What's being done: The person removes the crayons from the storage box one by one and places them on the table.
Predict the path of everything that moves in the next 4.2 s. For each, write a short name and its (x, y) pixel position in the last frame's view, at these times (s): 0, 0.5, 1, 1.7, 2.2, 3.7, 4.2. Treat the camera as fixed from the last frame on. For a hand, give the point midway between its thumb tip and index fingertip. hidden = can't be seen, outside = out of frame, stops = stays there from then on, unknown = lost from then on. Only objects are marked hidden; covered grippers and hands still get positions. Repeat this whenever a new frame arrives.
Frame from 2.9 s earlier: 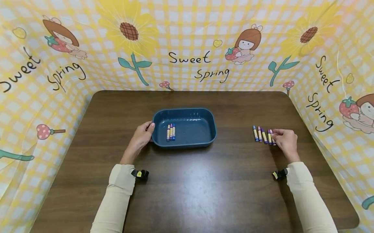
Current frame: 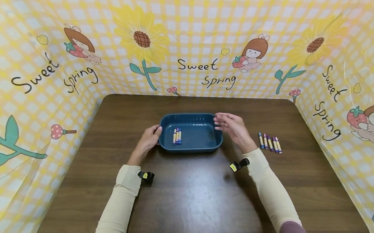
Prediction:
right hand: (210, 115) (198, 115) (181, 120) (169, 126) (171, 127) (174, 137) (175, 137)

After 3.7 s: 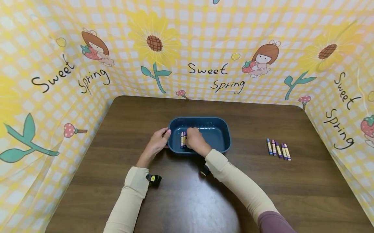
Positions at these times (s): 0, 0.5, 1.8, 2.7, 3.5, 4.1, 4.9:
blue crayon: hidden (188, 138) (212, 129) (241, 133) (262, 138) (275, 142) (290, 147)
right hand: (182, 140) (183, 140) (206, 125) (234, 129) (253, 134) (267, 138) (280, 143)

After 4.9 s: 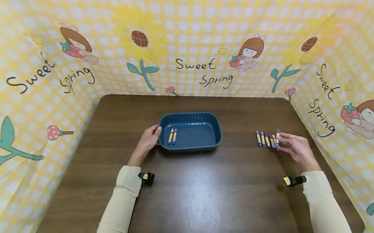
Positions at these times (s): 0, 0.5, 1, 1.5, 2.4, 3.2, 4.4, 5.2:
blue crayon: (278, 138) (283, 142) (279, 145) stops
right hand: (268, 135) (273, 139) (270, 143) (270, 146) (272, 145) (257, 131) (216, 118) (185, 120)

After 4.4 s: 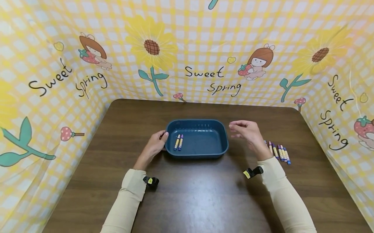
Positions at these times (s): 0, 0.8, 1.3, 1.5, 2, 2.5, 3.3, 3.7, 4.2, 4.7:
purple crayon: (181, 142) (181, 142) (181, 142) (181, 142) (181, 142) (181, 142) (181, 142) (180, 142) (181, 143) (190, 132)
right hand: (223, 125) (193, 126) (181, 129) (178, 131) (174, 133) (175, 134) (176, 141) (175, 142) (173, 138) (183, 126)

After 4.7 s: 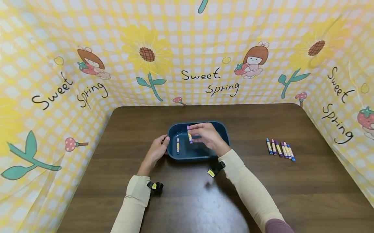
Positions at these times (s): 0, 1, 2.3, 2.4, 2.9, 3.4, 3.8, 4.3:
purple crayon: (190, 135) (219, 130) (249, 135) (252, 134) (266, 138) (280, 142) (294, 144) (298, 151)
right hand: (182, 129) (213, 124) (242, 129) (244, 129) (259, 133) (274, 137) (286, 140) (289, 147)

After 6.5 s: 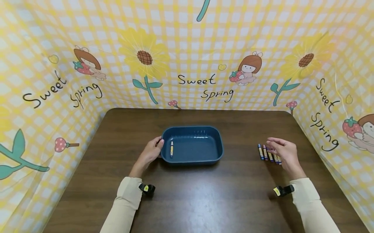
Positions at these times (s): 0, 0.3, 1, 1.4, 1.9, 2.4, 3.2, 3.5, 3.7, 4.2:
right hand: (261, 140) (250, 137) (234, 131) (223, 124) (207, 120) (189, 124) (169, 133) (165, 138) (165, 140) (165, 148)

